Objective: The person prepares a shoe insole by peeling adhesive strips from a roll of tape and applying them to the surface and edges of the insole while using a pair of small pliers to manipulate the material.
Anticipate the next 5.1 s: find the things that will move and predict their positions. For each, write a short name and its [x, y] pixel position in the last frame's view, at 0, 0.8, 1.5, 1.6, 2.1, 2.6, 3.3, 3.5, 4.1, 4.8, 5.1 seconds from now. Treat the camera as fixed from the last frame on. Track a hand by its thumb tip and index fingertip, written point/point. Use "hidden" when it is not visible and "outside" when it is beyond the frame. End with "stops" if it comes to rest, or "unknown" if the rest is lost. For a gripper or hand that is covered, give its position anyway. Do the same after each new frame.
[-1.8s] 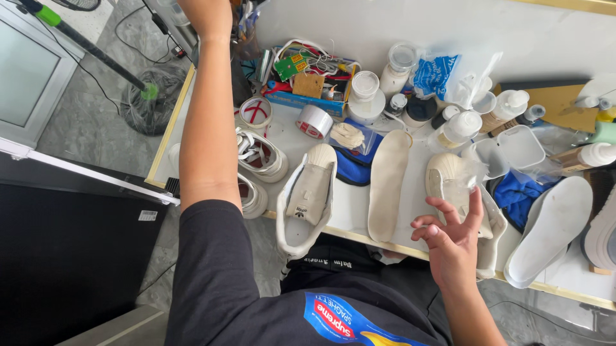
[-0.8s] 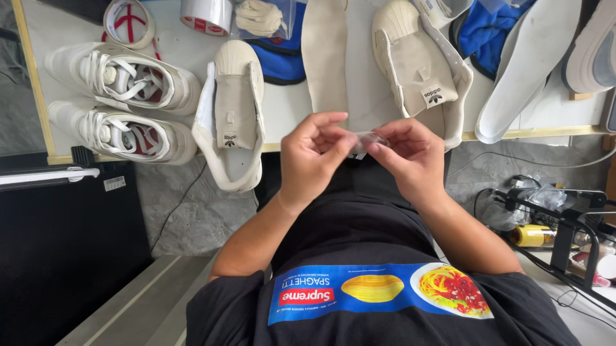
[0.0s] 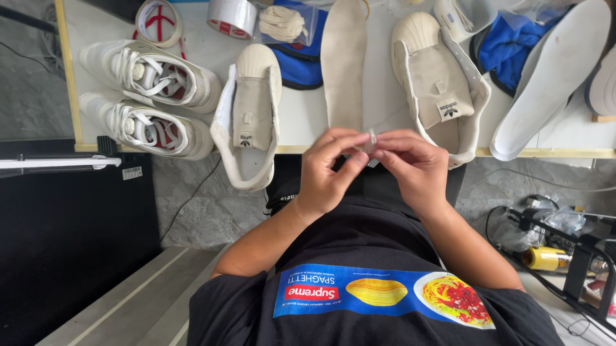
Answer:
white tape roll with red-printed core: [232, 17] [232, 17] [232, 17] [232, 17] [232, 17] [232, 17] [232, 17] [232, 17] [231, 16] [362, 142] [375, 147]
small clear plastic piece: [371, 142] [351, 156] [328, 184] [332, 179] [332, 168] [328, 184] hidden hidden hidden [196, 44] [196, 44]
left hand: [363, 152]/[364, 138] [354, 148]/[358, 138] [347, 167]/[352, 159] [354, 169]/[359, 156] [349, 157]/[350, 145] [348, 171]/[343, 160] outside unknown
right hand: [379, 155]/[378, 146] [355, 150]/[350, 136] [342, 186]/[342, 166] [344, 175]/[349, 162] [344, 162]/[344, 145] [354, 175]/[350, 159] [356, 154]/[343, 149] [354, 158]/[343, 151] [358, 156]/[350, 150] [362, 164]/[380, 104] [369, 175]/[398, 115]

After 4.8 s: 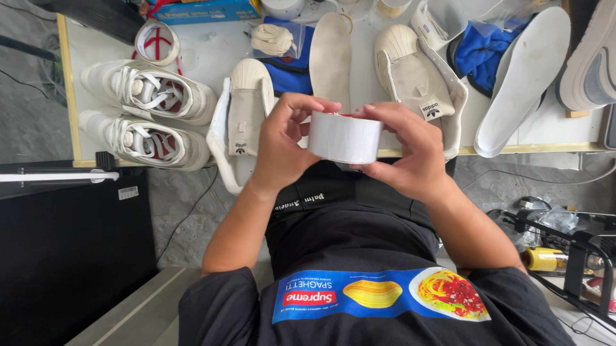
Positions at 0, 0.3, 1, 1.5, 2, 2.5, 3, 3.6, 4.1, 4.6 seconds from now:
white tape roll with red-printed core: [345, 137] [359, 144] [348, 154] [342, 156] [353, 165] [338, 151] [339, 146] [351, 142] [374, 150] [372, 160]
left hand: [342, 145]/[323, 104] [351, 155]/[351, 116] [333, 141]/[344, 118] [349, 167]/[341, 136] [364, 189]/[337, 161] [335, 178]/[317, 120] [328, 167]/[329, 115] [360, 175]/[335, 120] [370, 190]/[368, 141] [367, 198]/[382, 162]
right hand: [351, 164]/[364, 105] [358, 174]/[383, 115] [349, 196]/[368, 159] [363, 188]/[384, 161] [375, 169]/[389, 152] [362, 188]/[382, 165] [343, 186]/[369, 174] [370, 160]/[387, 123] [367, 144]/[367, 119] [360, 150]/[360, 125]

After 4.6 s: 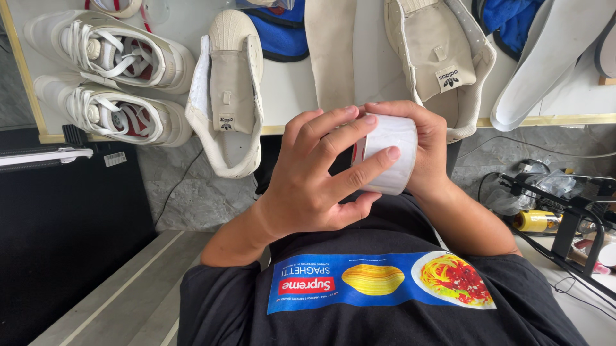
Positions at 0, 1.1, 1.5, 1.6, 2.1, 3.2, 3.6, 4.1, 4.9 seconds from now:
white tape roll with red-printed core: [385, 154] [382, 126] [349, 124] [350, 125] [341, 121] [338, 120] [340, 115] [343, 116] [341, 125]
left hand: [375, 191]/[398, 156] [378, 167]/[362, 132] [368, 161]/[346, 145] [368, 162]/[345, 147] [358, 159]/[349, 147] [356, 157]/[365, 128] [353, 157]/[366, 128] [354, 159]/[369, 128] [357, 164]/[366, 135]
right hand: [369, 134]/[369, 104] [368, 119]/[358, 104] [395, 134]/[409, 80] [372, 149]/[384, 97] [357, 146]/[370, 127] [367, 148]/[377, 136] [364, 155]/[380, 140] [367, 154]/[381, 141] [380, 129]/[381, 119]

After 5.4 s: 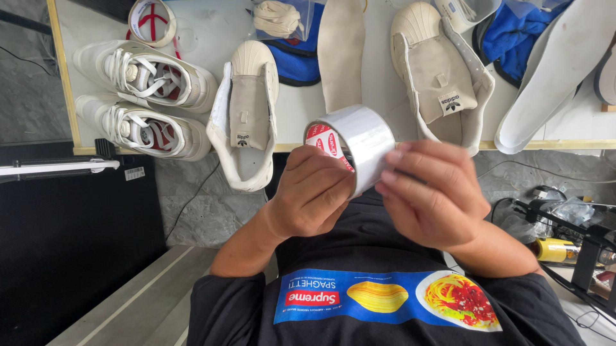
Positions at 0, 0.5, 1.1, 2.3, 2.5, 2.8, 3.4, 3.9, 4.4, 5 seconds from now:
white tape roll with red-printed core: [350, 151] [342, 157] [340, 151] [340, 148] [339, 143] [334, 139] [326, 126] [326, 131] [332, 134] [335, 131]
left hand: [353, 190]/[357, 175] [347, 195]/[348, 191] [347, 189]/[352, 182] [347, 186]/[356, 178] [343, 181]/[352, 171] [340, 175]/[350, 163] [336, 165]/[342, 152] [338, 166]/[344, 156] [340, 167]/[350, 156] [346, 175]/[340, 157]
right hand: [375, 177]/[386, 171] [366, 183]/[387, 164] [377, 169]/[391, 157] [378, 163]/[395, 146] [377, 158]/[387, 143] [380, 144]/[383, 140] [386, 145]/[392, 142] [369, 132]/[390, 98] [380, 126]/[388, 102] [382, 149]/[386, 112]

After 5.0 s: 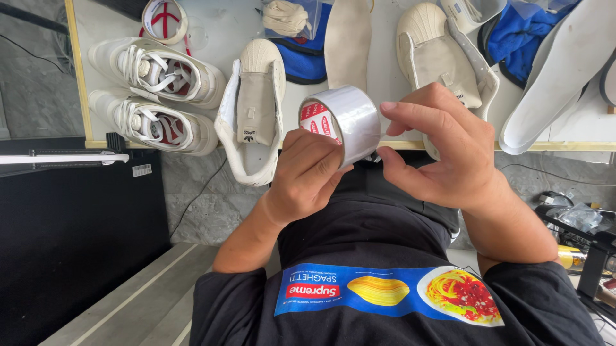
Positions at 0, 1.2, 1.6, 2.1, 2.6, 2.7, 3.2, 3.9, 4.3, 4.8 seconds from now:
white tape roll with red-printed core: [340, 125] [346, 144] [353, 148] [348, 139] [345, 139] [342, 140] [342, 138] [345, 136] [341, 133] [341, 129]
left hand: [349, 169]/[344, 151] [345, 189]/[342, 180] [353, 193]/[354, 184] [357, 185]/[359, 171] [351, 183]/[358, 168] [351, 183]/[358, 168] [349, 182]/[357, 168] [351, 180]/[353, 166] [349, 178]/[352, 163] [350, 172]/[356, 156]
right hand: [386, 142]/[391, 103] [376, 169]/[381, 157] [364, 193]/[382, 162] [363, 188]/[384, 159] [361, 183]/[380, 157] [360, 184]/[379, 158] [358, 185]/[378, 163] [359, 180]/[378, 155] [356, 176]/[370, 146] [355, 167]/[388, 131]

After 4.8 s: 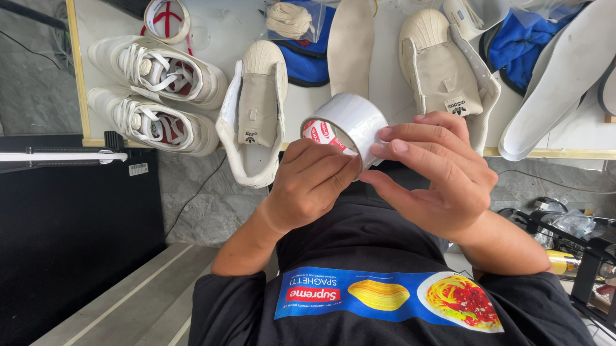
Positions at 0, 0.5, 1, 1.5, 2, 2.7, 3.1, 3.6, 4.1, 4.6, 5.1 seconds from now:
left hand: [352, 175]/[358, 160] [351, 169]/[363, 150] [357, 174]/[369, 159] [351, 172]/[359, 160] [352, 170]/[361, 158] [355, 168]/[364, 152] [358, 170]/[371, 151] [352, 174]/[360, 158] stops
right hand: [358, 171]/[393, 136] [381, 144]/[397, 91] [383, 140]/[392, 115] [380, 151]/[396, 118] [380, 148]/[388, 106] [377, 142]/[405, 95] [386, 132]/[404, 77] [380, 147]/[396, 119] [369, 160]/[380, 143] [371, 165]/[384, 149] [377, 163]/[378, 149]

